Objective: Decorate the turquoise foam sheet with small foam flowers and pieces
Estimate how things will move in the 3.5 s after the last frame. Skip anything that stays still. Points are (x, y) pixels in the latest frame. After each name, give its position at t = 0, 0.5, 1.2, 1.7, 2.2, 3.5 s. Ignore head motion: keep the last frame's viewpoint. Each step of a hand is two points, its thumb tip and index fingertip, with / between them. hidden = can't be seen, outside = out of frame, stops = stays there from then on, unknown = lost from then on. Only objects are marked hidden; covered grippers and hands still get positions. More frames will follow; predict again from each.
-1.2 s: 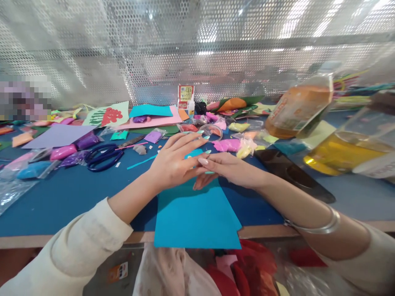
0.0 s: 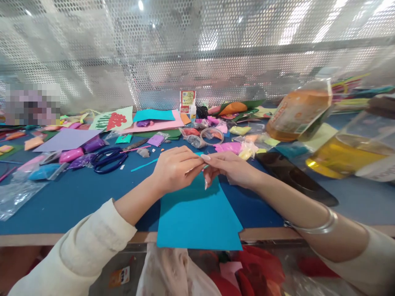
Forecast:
left hand: (205, 165)/(204, 164) (204, 162)/(197, 161) (188, 148)/(194, 137) (199, 159)/(195, 156) (192, 157)/(202, 149) (198, 164)/(200, 163)
right hand: (203, 157)/(202, 173) (213, 140)/(217, 152) (210, 146)/(204, 152) (212, 147)/(215, 157) (215, 157)/(204, 155) (212, 158)/(202, 151)

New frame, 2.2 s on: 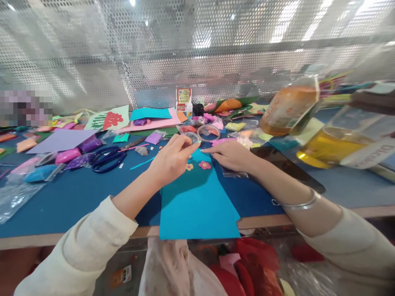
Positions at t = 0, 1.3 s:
left hand: (191, 153)/(200, 145) (197, 159)/(199, 158)

